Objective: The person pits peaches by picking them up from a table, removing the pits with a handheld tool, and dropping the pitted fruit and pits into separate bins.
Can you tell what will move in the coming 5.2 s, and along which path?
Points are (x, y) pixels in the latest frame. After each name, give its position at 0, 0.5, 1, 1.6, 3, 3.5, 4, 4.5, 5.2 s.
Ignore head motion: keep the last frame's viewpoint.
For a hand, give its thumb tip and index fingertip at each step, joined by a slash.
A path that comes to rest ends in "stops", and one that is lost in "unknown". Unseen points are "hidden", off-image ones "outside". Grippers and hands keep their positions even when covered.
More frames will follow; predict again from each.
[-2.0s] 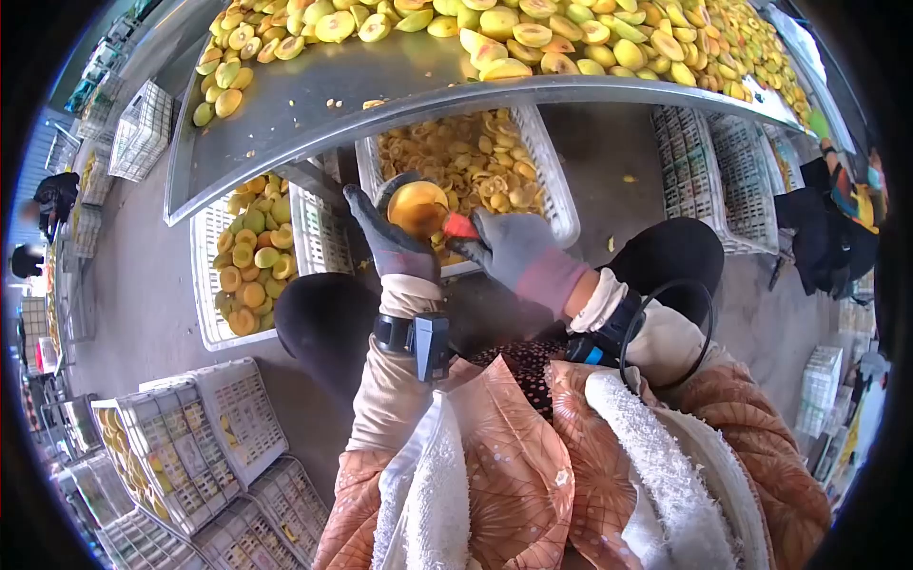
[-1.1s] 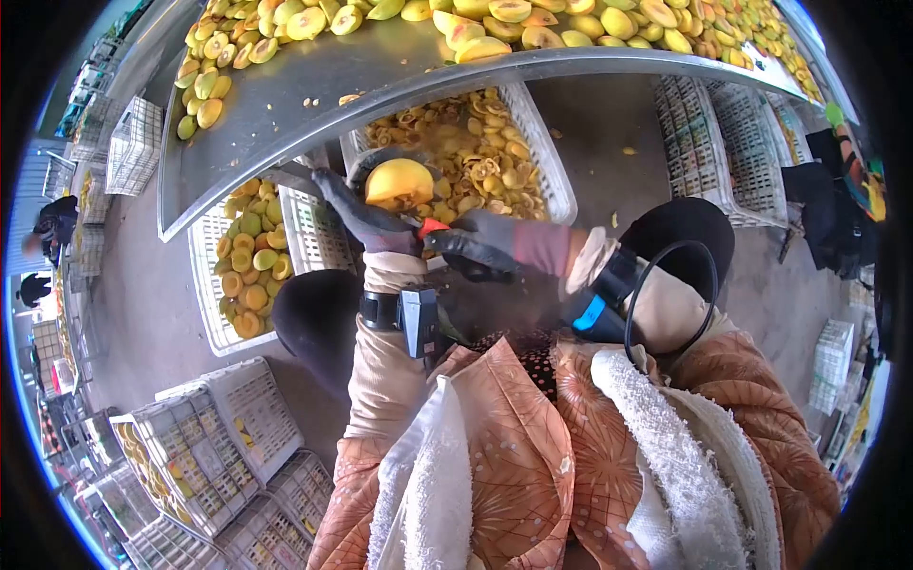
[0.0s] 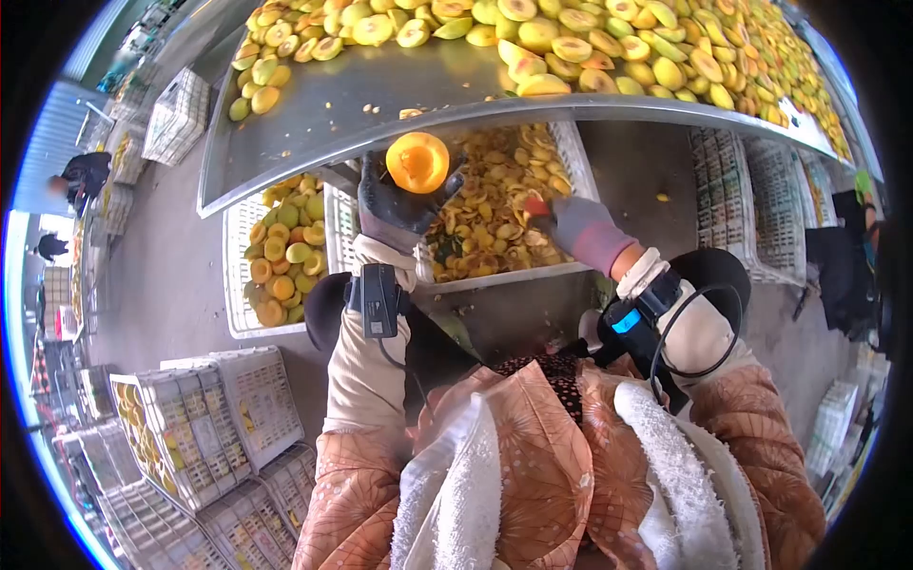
red-handled pitting tool: (535, 207) (549, 243) (537, 190) (515, 170) (538, 192) (534, 193) (532, 189) (532, 202) (538, 208)
orange peach half: (418, 162) (239, 239) hidden hidden hidden hidden hidden hidden hidden
yellow peach half: (265, 98) (265, 98) (265, 98) (289, 101) (514, 170) (515, 167) (513, 169) (494, 179) (516, 184)
left hand: (368, 155)/(403, 141) (233, 238)/(237, 219) (212, 227)/(213, 230) (295, 106)/(275, 86) (475, 141)/(510, 139) (501, 143)/(520, 143) (482, 141)/(507, 139) (431, 140)/(495, 146) (484, 134)/(523, 154)
right hand: (528, 221)/(553, 218) (550, 255)/(565, 243) (539, 205)/(548, 187) (517, 190)/(519, 161) (538, 199)/(531, 199) (528, 200)/(520, 202) (533, 194)/(518, 197) (531, 211)/(524, 224) (545, 215)/(530, 239)

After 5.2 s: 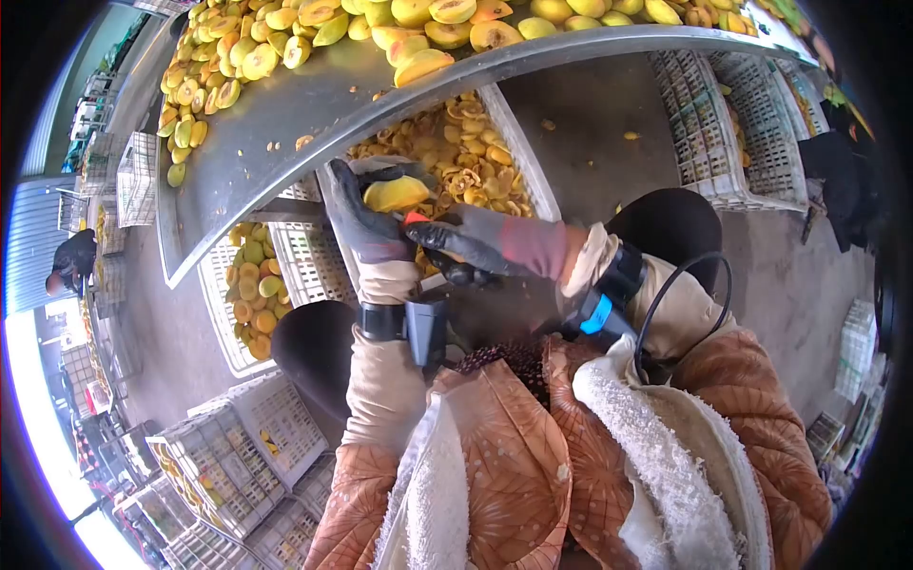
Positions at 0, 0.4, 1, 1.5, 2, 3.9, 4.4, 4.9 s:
red-handled pitting tool: (415, 219) (481, 234) (445, 206) (454, 153) (423, 191) (425, 197) (423, 200) (425, 211)
yellow peach half: (395, 194) (300, 202) hidden hidden hidden hidden hidden hidden
large yellow peach half: (424, 67) (424, 67) (394, 87) (361, 111) (384, 170) (366, 183) (393, 183) (392, 184)
left hand: (332, 161)/(386, 162) (305, 200)/(296, 184) (427, 50)/(393, 60) (340, 110)/(335, 85) (377, 170)/(371, 143) (349, 181)/(350, 155) (344, 171)/(380, 154) (398, 169)/(390, 158)
right hand: (416, 230)/(422, 252) (469, 247)/(493, 237) (448, 222)/(473, 211) (447, 177)/(457, 167) (418, 212)/(429, 202) (414, 217)/(438, 215) (422, 218)/(427, 215) (425, 228)/(429, 224)

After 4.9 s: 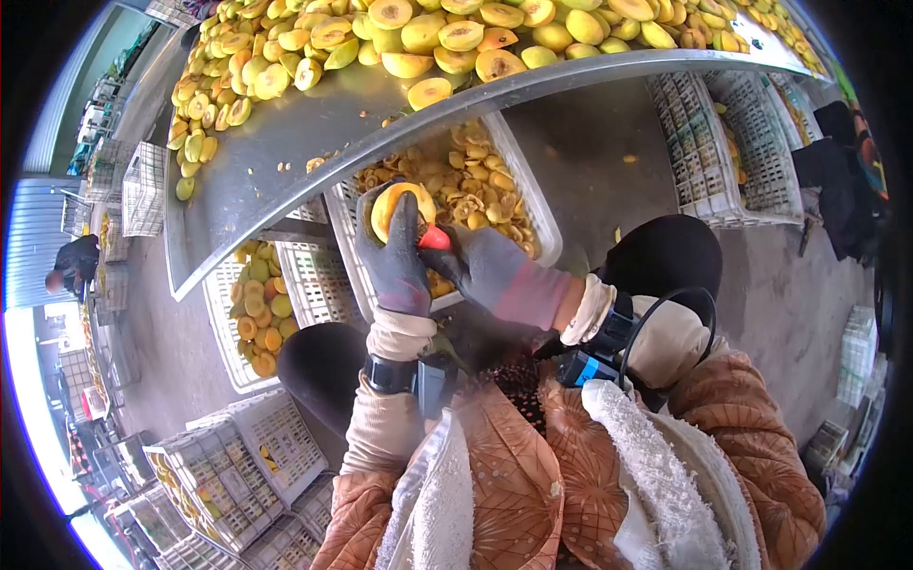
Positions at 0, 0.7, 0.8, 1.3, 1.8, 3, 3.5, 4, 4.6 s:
red-handled pitting tool: (434, 238) (437, 219) (432, 232) (429, 230) (430, 250) (414, 256) (408, 277) (427, 296) (492, 260)
large yellow peach half: (402, 212) (408, 201) (402, 219) (402, 217) (405, 234) (393, 238) (397, 249) (388, 256) hidden
left hand: (409, 198)/(401, 188) (304, 214)/(379, 179) (310, 226)/(373, 180) (347, 213)/(382, 189) (348, 207)/(395, 198) (339, 226)/(386, 208) (331, 231)/(373, 229) (358, 238)/(397, 233) (218, 285)/(228, 254)
right hand: (434, 255)/(437, 251) (434, 242)/(451, 239) (431, 248)/(446, 247) (418, 249)/(427, 273) (418, 261)/(441, 285) (408, 254)/(428, 298) (405, 295)/(415, 312) (426, 320)/(412, 284) (495, 274)/(513, 260)

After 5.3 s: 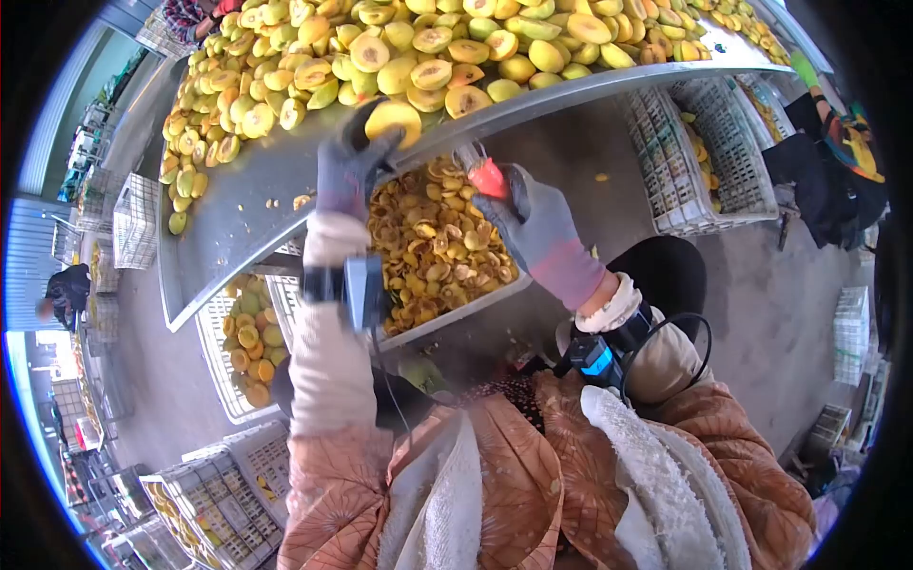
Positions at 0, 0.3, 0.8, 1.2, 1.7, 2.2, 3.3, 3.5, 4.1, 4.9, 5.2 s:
red-handled pitting tool: (486, 178) (456, 203) (401, 257) (403, 258) (401, 265) (398, 262) (395, 275) (392, 290) (369, 323) (431, 254) (433, 228)
yellow peach half: (392, 124) (361, 206) (352, 244) (364, 256) (371, 253) (365, 255) (369, 261) (372, 277) (353, 284) hidden hidden
yellow-orange peach half: (427, 97) (427, 97) (427, 97) (427, 97) (427, 97) (427, 97) (427, 97) (427, 97) (427, 97) (387, 109) (356, 143)
left hand: (401, 131)/(385, 105) (373, 216)/(351, 181) (348, 249)/(359, 227) (388, 260)/(374, 227) (328, 248)/(358, 226) (323, 257)/(363, 228) (317, 263)/(354, 235) (315, 253)/(378, 246) (300, 258)/(361, 253) (388, 112)/(368, 120) (365, 151)/(346, 121)
right hand: (476, 200)/(488, 177) (446, 225)/(456, 206) (397, 275)/(403, 261) (402, 276)/(410, 264) (403, 293)/(405, 285) (396, 292)/(390, 271) (387, 293)/(401, 300) (399, 308)/(403, 316) (368, 312)/(393, 355) (429, 272)/(455, 265) (423, 248)/(444, 238)

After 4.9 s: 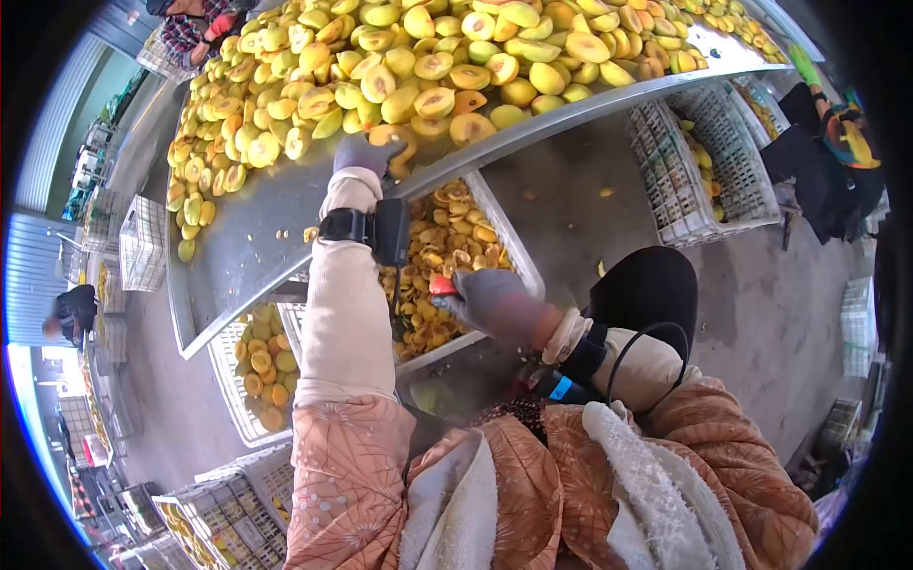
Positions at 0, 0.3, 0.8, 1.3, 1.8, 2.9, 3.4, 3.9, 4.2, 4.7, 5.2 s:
red-handled pitting tool: (442, 285) (443, 261) (409, 289) (414, 293) (402, 317) (430, 261) (418, 276) (405, 295) (410, 303) (401, 314) (405, 302)
yellow-orange peach half: (392, 140) (367, 183) (378, 276) (387, 281) (390, 287) hidden hidden hidden hidden hidden hidden
pale yellow peach half: (297, 141) (297, 141) (297, 141) (297, 141) (297, 141) (287, 133) (334, 245) (373, 288) (387, 283) (385, 285) (290, 319)
left hand: (393, 142)/(373, 149) (374, 189)/(353, 156) (349, 262)/(353, 242) (327, 263)/(353, 241) (332, 270)/(372, 255) (303, 135)/(283, 126) (319, 235)/(340, 212) (316, 275)/(355, 250) (339, 262)/(365, 247) (333, 274)/(364, 260) (255, 304)/(271, 295)
right hand: (441, 303)/(465, 294) (435, 281)/(455, 270) (402, 311)/(421, 305) (403, 314)/(408, 317) (402, 316)/(426, 351) (426, 281)/(437, 270) (415, 296)/(425, 286) (400, 314)/(407, 309) (402, 319)/(409, 319) (402, 329)/(405, 345) (403, 302)/(419, 337)

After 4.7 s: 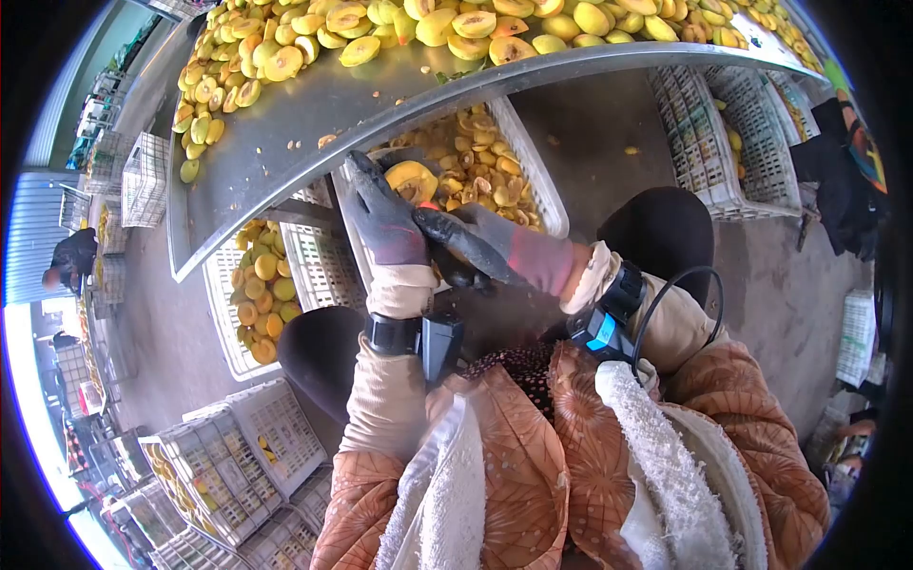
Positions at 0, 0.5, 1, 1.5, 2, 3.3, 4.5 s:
red-handled pitting tool: (427, 209) (429, 203) (447, 172) (450, 175) (435, 206) (449, 186) (449, 218)
pale yellow peach half: (409, 182) (289, 222) hidden hidden hidden hidden hidden
yellow-green peach half: (359, 51) (359, 51) (362, 45) (381, 143) (408, 178) hidden hidden
large yellow peach half: (284, 63) (284, 63) (284, 63) (284, 63) (284, 63) hidden (390, 198)
left hand: (351, 166)/(386, 160) (256, 205)/(275, 199) (360, 51)/(337, 47) (382, 140)/(381, 121) (355, 164)/(391, 159) (250, 75)/(247, 73) (309, 197)/(343, 164)
right hand: (428, 222)/(425, 250) (428, 202)/(440, 246) (439, 174)/(447, 211) (442, 193)/(448, 200) (422, 229)/(432, 238) (445, 195)/(454, 224) (441, 244)/(449, 218)

